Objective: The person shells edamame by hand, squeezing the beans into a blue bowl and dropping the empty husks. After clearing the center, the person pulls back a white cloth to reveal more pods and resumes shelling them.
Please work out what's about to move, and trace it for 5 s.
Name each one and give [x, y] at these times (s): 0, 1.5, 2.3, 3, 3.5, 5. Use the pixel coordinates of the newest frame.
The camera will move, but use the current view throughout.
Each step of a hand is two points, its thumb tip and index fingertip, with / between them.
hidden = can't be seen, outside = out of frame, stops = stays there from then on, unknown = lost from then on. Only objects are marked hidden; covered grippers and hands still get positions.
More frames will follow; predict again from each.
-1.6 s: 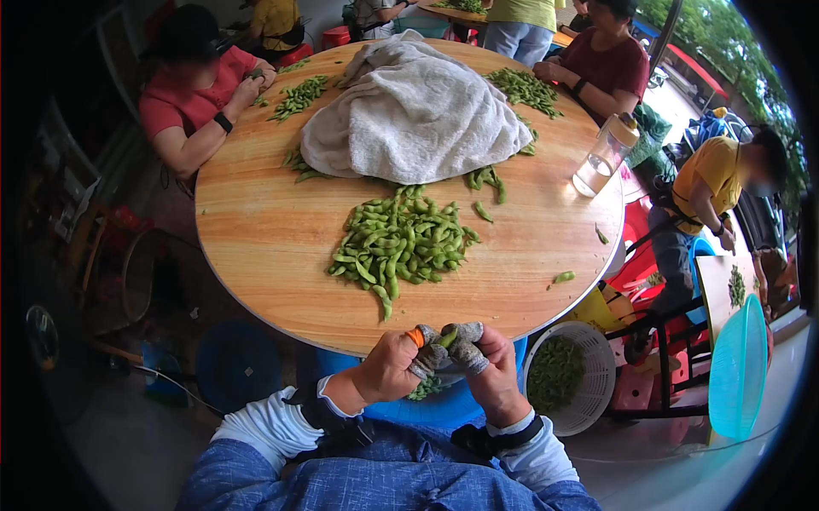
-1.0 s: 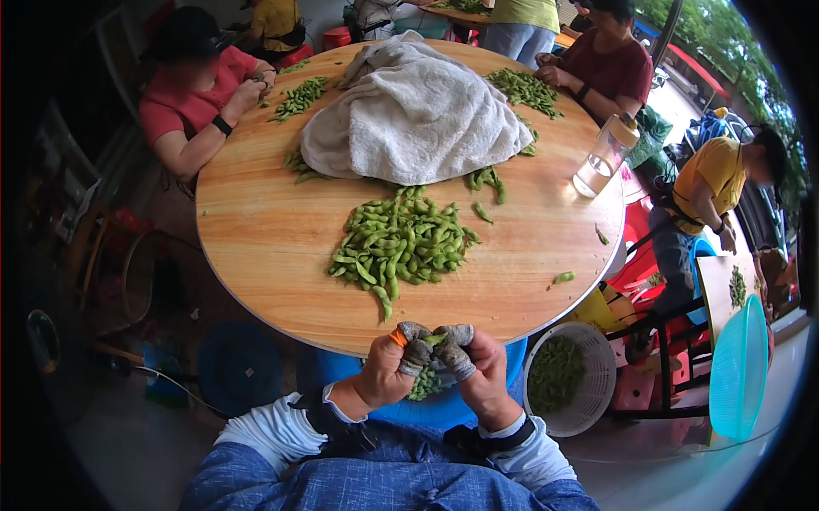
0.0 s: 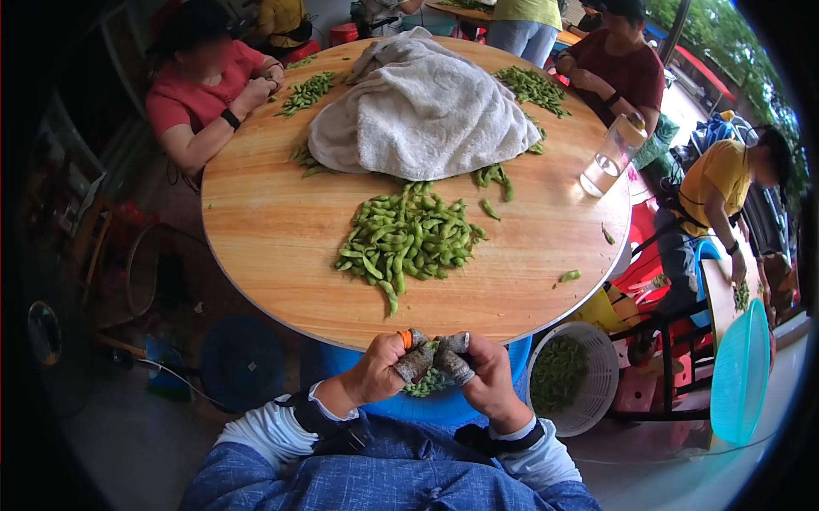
green edamame pod: [433, 345] [547, 280] stops
green edamame pod: hidden [415, 294] [445, 333] [442, 333] [437, 338] [433, 340]
left hand: [430, 359]/[433, 359] [407, 306]/[398, 293] [412, 350]/[420, 334] [434, 347]/[435, 337] [444, 348]/[430, 341] [427, 346]/[445, 339]
right hand: [443, 361]/[439, 351] [443, 327]/[436, 310] [456, 340]/[445, 328] [455, 340]/[441, 329] [447, 348]/[436, 342] [452, 353]/[448, 340]

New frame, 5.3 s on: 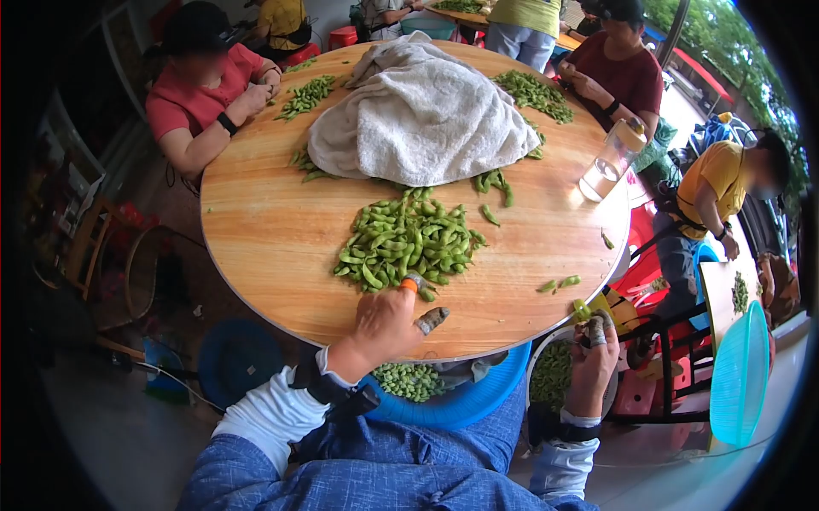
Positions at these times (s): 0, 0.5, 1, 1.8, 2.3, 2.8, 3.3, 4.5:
left hand: [432, 309]/[417, 289] [410, 295]/[398, 291] [396, 295]/[391, 293] [432, 350]/[428, 354] [442, 356]/[437, 351] [424, 336]/[438, 353] [432, 360]/[430, 348] [425, 351]/[437, 360]
right hand: [598, 319]/[596, 311] [476, 323]/[471, 309] [456, 338]/[451, 324] [455, 360]/[443, 349] [458, 351]/[449, 340] [455, 358]/[444, 339] [455, 355]/[445, 342] [472, 352]/[453, 341]

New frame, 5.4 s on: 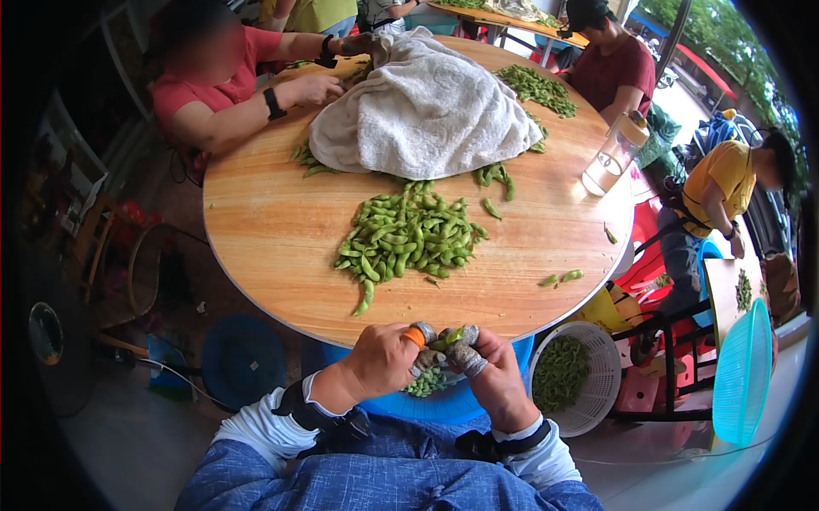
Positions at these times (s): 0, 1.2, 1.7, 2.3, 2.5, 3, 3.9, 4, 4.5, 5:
green edamame pod: [450, 337] [411, 351] [522, 281] stops
left hand: [431, 357]/[428, 339] [417, 348]/[429, 346] [407, 381]/[418, 374] [402, 253]/[402, 246] [399, 259]/[399, 253] [412, 331]/[420, 316] [416, 358]/[426, 338] [413, 361]/[427, 337] [408, 366]/[423, 344] [415, 333]/[428, 345]
right hand: [456, 349]/[446, 335] [430, 368]/[430, 353] [536, 309]/[529, 298] [483, 310]/[486, 296] [480, 317]/[481, 302] [442, 345]/[438, 315] [448, 349]/[435, 339] [448, 350]/[435, 340] [445, 348]/[436, 338] [446, 357]/[437, 344]

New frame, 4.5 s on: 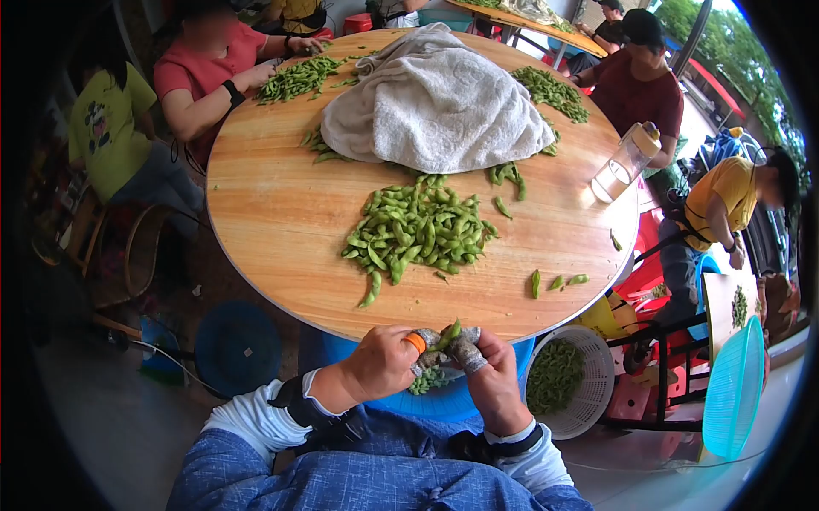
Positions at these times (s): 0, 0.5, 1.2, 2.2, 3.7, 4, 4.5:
white terry towel: [435, 110] [435, 110] [435, 110] [435, 110] [459, 104] [455, 85] [330, 29]
green edamame pod: [448, 336] [445, 340] [436, 339] [435, 351] hidden hidden hidden
left hand: [416, 361]/[433, 340] [426, 328]/[438, 341] [424, 342]/[438, 344] [427, 357]/[443, 349] [406, 70]/[411, 66] [399, 25]/[402, 26] unknown
right hand: [456, 345]/[446, 334] [457, 353]/[448, 340] [451, 362]/[449, 345] [462, 366]/[457, 351] [517, 163]/[518, 155] [513, 162]/[514, 157] [507, 164]/[508, 159]

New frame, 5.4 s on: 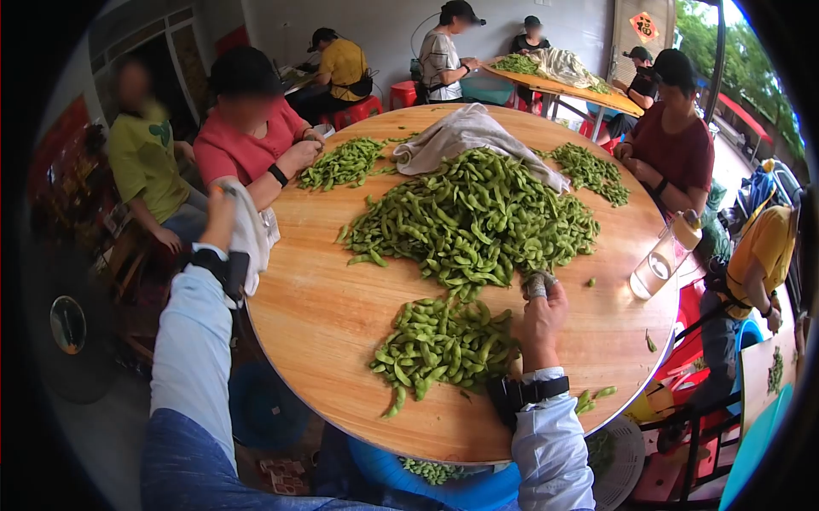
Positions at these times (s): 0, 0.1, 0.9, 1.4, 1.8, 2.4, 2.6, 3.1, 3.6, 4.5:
white terry towel: [252, 236] [271, 250] [268, 250] [264, 247] [269, 255] stops
left hand: [226, 197]/[225, 187] [270, 230]/[272, 215] [295, 193]/[286, 186] [298, 244]/[290, 226] [406, 347]/[401, 310] [432, 214]/[419, 174] [481, 200]/[478, 160] [465, 204]/[462, 187] [492, 404]/[493, 352] [430, 305]/[457, 283]
right hand: [533, 278]/[533, 273] [533, 277]/[533, 273] [536, 277]/[536, 273] [533, 276]/[532, 272] [543, 275]/[539, 274] [536, 275]/[534, 273] [536, 276]/[535, 272] [536, 275]/[533, 272] [534, 276]/[531, 275] [476, 309]/[478, 275]

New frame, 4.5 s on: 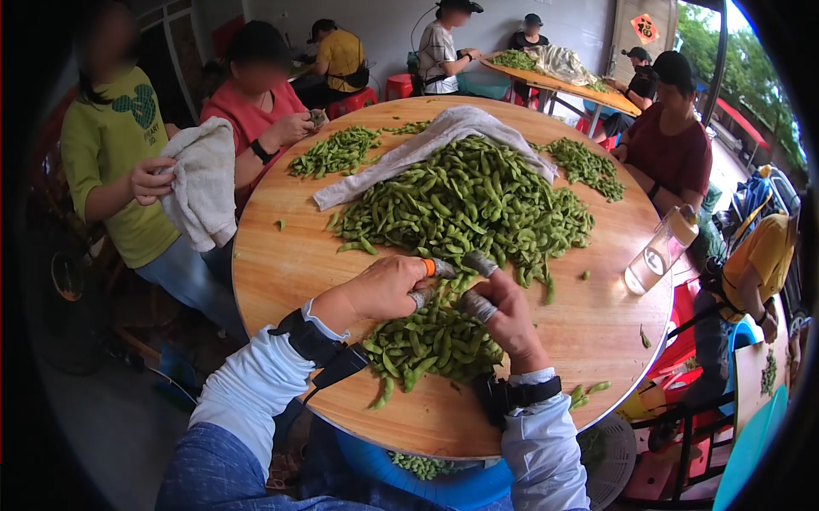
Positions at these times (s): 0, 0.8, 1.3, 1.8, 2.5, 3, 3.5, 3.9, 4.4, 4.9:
green edamame pod: hidden hidden hidden hidden [403, 420] [407, 470] [441, 468] [445, 470] [439, 472] [436, 471]
left hand: [420, 292]/[449, 270] outside [371, 257]/[365, 249] [359, 260]/[359, 249] [400, 433]/[395, 427] [412, 476]/[419, 471] [429, 478]/[435, 465] [414, 474]/[426, 465] [419, 477]/[425, 467] [441, 480]/[443, 469]
right hand: [468, 297]/[470, 263] [490, 274]/[488, 269] [491, 278]/[490, 271] [492, 276]/[491, 270] [417, 423]/[412, 393] [425, 481]/[420, 459] [459, 482]/[452, 465] [457, 478]/[449, 468] [448, 472]/[442, 461] [448, 479]/[444, 465]

